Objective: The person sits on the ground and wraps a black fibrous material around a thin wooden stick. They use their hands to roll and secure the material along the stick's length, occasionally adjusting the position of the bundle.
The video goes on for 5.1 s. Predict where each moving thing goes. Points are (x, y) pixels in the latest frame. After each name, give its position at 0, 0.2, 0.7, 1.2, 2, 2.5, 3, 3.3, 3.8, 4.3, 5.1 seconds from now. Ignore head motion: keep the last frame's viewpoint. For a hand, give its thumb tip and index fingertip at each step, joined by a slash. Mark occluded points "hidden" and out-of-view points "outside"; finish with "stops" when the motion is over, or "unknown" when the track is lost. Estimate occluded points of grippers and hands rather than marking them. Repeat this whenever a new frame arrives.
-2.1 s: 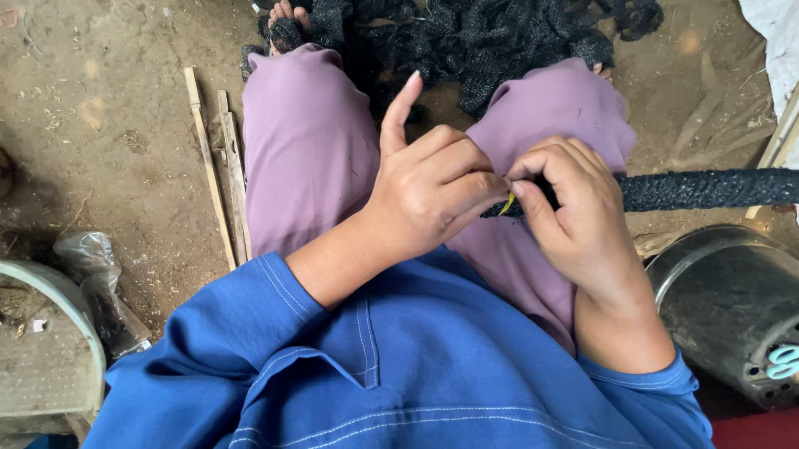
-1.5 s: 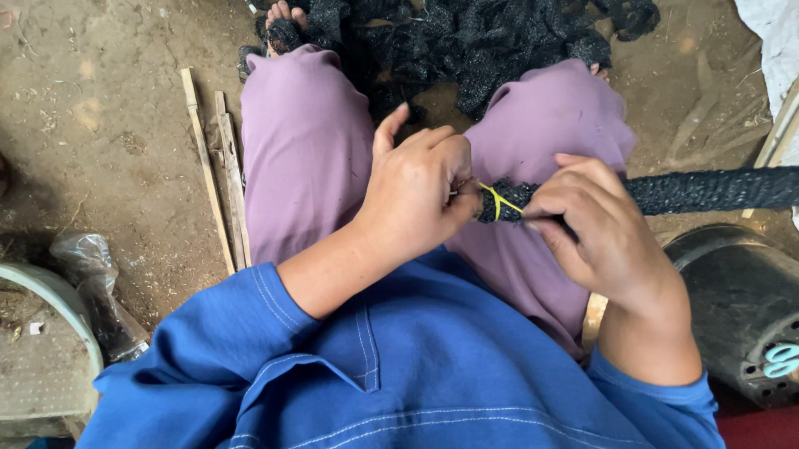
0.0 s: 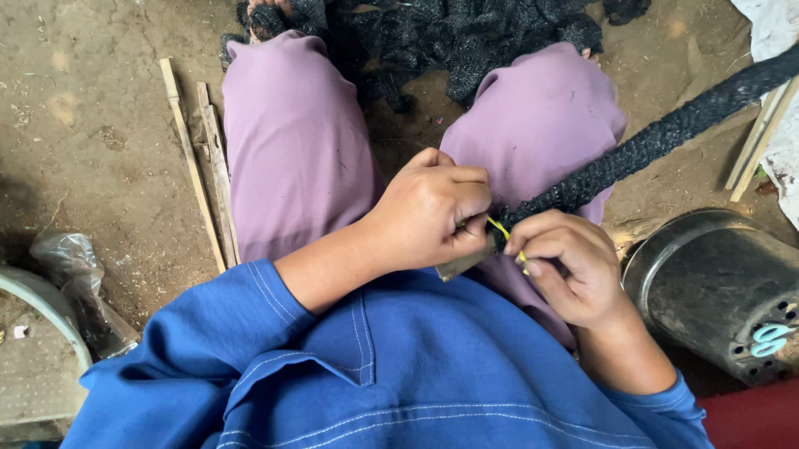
black mesh-wrapped pole: (649, 143) (651, 139) (651, 151) (669, 140) (681, 112) (670, 129) (676, 132) (673, 136) (672, 143) (667, 137) (655, 152)
yellow tie string: (503, 232) (505, 229) (499, 219) (524, 224) (535, 235) (525, 221) (524, 215) (529, 219) (538, 227) (518, 223) (501, 219)
left hand: (478, 225)/(466, 220) (480, 220)/(466, 216) (482, 214)/(483, 201) (501, 220)/(499, 208) (504, 215)/(501, 214) (498, 222)/(491, 219) (489, 224)/(494, 223) (491, 215)/(490, 219) (493, 212)/(491, 214) (492, 230)/(486, 224) (471, 213)/(473, 199)
right hand: (521, 256)/(529, 255) (521, 251)/(530, 252) (520, 237)/(524, 237) (528, 234)/(536, 231) (533, 222)/(542, 227) (530, 211)/(541, 215) (522, 208)/(530, 205) (520, 216)/(525, 214) (515, 223)/(522, 219) (515, 218)/(522, 210) (515, 239)/(520, 236)

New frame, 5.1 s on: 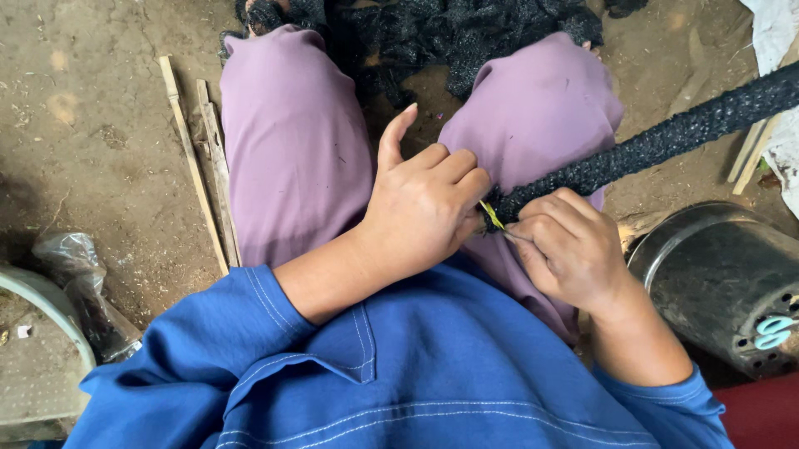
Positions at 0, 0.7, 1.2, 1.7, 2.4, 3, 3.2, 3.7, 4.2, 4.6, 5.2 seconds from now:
black mesh-wrapped pole: (655, 145) (671, 121) (702, 77) outside outside outside stops
yellow tie string: (493, 217) (493, 211) (485, 201) (561, 108) outside outside stops
wide bamboo stick: (748, 147) (748, 147) (748, 147) (748, 147) (748, 147) (748, 147) (748, 147) (748, 147) (748, 147) outside (775, 40)
thin bamboo stick: (759, 147) (759, 147) (759, 147) (759, 147) (759, 147) (759, 147) (759, 147) (759, 147) (759, 147) outside outside
left hand: (469, 208)/(471, 194) (501, 228)/(481, 196) (488, 229)/(497, 172) (563, 153)/(575, 68) (524, 48)/(535, 18) (528, 51)/(541, 24) (513, 22)/outside outside (476, 36)/(476, 23) (442, 59)/(445, 42) (426, 65)/(429, 49)
right hand: (514, 234)/(519, 231) (516, 215)/(529, 217) (649, 170)/(666, 158) (606, 100)/(583, 64) outside (616, 6)/(613, 26) (642, 27)/(630, 30) (679, 2)/(651, 12) (691, 81)/(706, 75) (723, 129)/(783, 120) (639, 143)/(649, 145)

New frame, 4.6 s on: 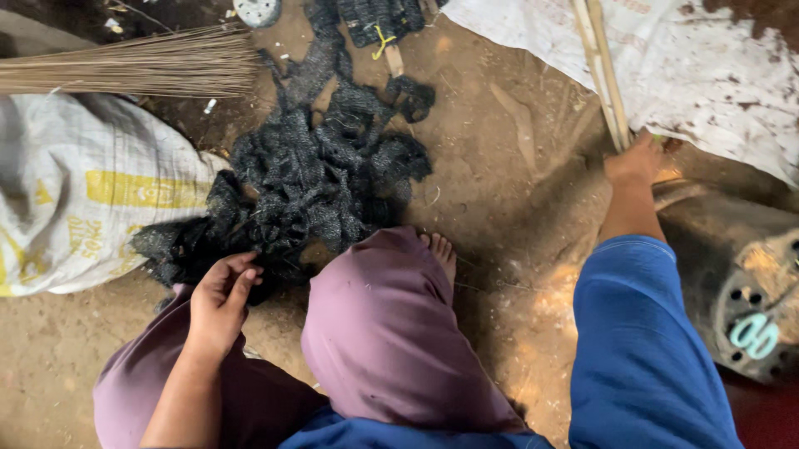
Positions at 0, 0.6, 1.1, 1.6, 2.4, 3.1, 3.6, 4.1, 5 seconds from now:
wide bamboo stick: (595, 65) (542, 102) (459, 143) (464, 128) hidden outside (13, 246) (5, 241) (33, 322)
thin bamboo stick: (609, 69) (555, 103) (468, 135) (439, 157) outside stops
black mesh strip: hidden hidden hidden hidden hidden (274, 203) outside outside (29, 330)
left hand: (252, 274)/(253, 256) (240, 286)/(241, 270) (242, 291)/(239, 272) (232, 301)/(229, 282) unknown
right hand: (600, 149)/(651, 119) (528, 197)/(540, 194) (488, 223)/(505, 216) (468, 231)/(475, 222) (274, 261)/(270, 227) (273, 207)/(272, 196) outside outside (58, 283)/(86, 246)

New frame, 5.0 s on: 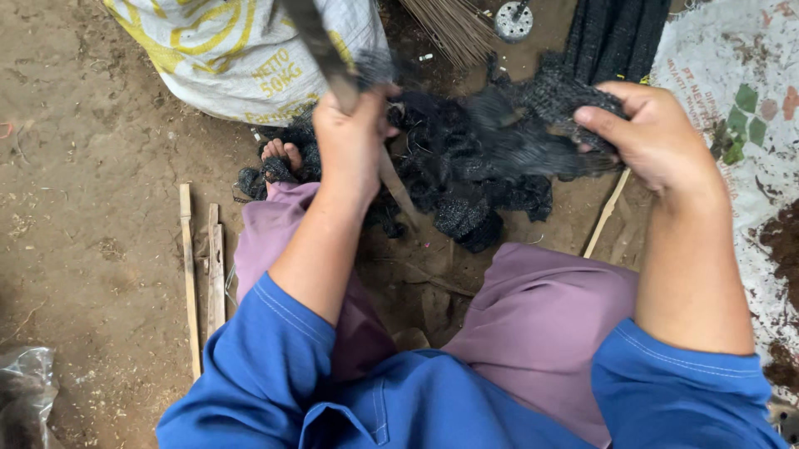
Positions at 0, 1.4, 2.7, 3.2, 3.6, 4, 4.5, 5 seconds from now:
wide bamboo stick: (362, 125) (338, 117) (457, 180) (433, 241) (423, 225) (451, 166) (471, 192) (476, 182)
black mesh strip: (524, 125) (427, 136) (495, 169) (665, 153) (699, 155) (623, 117) (590, 64) (514, 116)
left hand: (383, 89)/(388, 96) (367, 63)/(365, 68) (485, 202)/(489, 183) (459, 257)/(470, 247) (473, 252)/(473, 196) (468, 164)/(470, 165) (488, 147)/(506, 178) (484, 140)/(502, 169)
right hand: (587, 110)/(580, 101) (508, 229)/(514, 228) (571, 92)/(477, 111) outside/(791, 55) outside (633, 115)/(628, 101) (595, 99)/(592, 85) (532, 114)/(543, 120)

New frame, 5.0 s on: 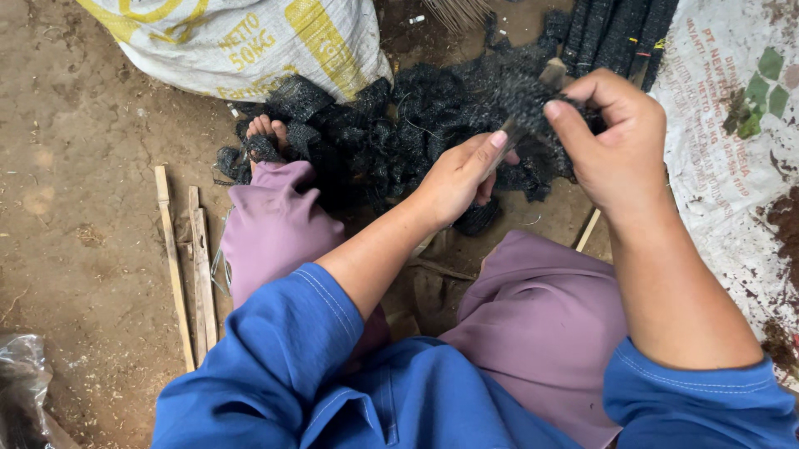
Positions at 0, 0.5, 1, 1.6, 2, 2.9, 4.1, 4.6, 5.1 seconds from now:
wide bamboo stick: (481, 175) (469, 175) (469, 178) (460, 167) (469, 145) (489, 107) hidden hidden hidden
black mesh strip: (531, 110) (522, 77) (523, 77) (491, 110) (498, 110) (490, 132) (495, 132) (491, 131) (484, 121)
left hand: (497, 133)/(511, 164) (488, 128)/(506, 159) (490, 131)/(507, 161) (482, 132)/(501, 136) (474, 137)/(484, 143) (478, 120)/(481, 142) (461, 108)/(479, 152) (465, 107)/(477, 154) (464, 103)/(472, 153)
right hand: (550, 108)/(561, 116) (560, 98)/(570, 107) (559, 106)/(551, 89) (521, 110)/(526, 98) (524, 136)/(541, 119) (491, 140)/(508, 130) (510, 113)/(518, 113) (508, 117)/(518, 95) (462, 157)/(459, 144)

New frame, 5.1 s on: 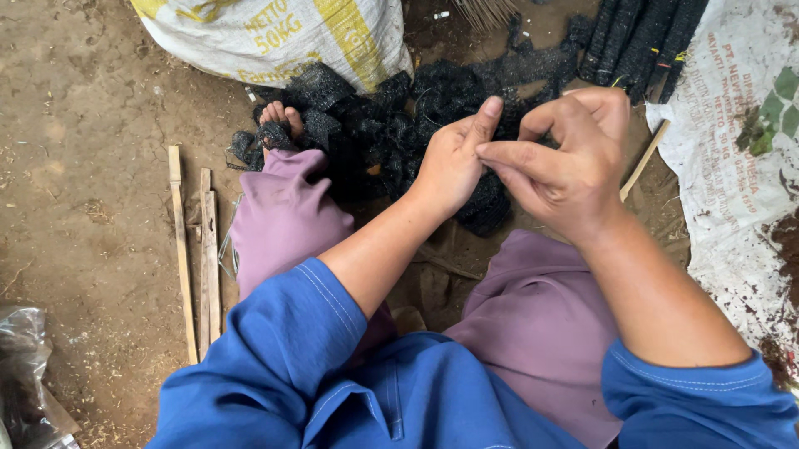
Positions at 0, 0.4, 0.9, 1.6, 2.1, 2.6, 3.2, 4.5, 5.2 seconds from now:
wide bamboo stick: hidden hidden (425, 174) (496, 142) (505, 126) (457, 198) hidden hidden (470, 174)
black mesh strip: (509, 125) (522, 125) (523, 144) (533, 138) (533, 133) (533, 137) (525, 134) (511, 126) (508, 111)
left hand: (492, 104)/(494, 156) (495, 108)/(502, 147) (513, 123)/(492, 146) (502, 117)/(516, 162) (513, 122)/(518, 106) (520, 131)/(510, 116) (519, 131)/(510, 115) (487, 96)/(502, 97) (493, 98)/(515, 90)
right hand: (488, 159)/(488, 146) (494, 182)/(501, 149) (518, 143)/(532, 103) (525, 152)/(531, 115) (531, 129)/(540, 118) (541, 111)/(562, 106) (538, 101)/(555, 110) (532, 123)/(535, 120) (527, 103)/(525, 116)

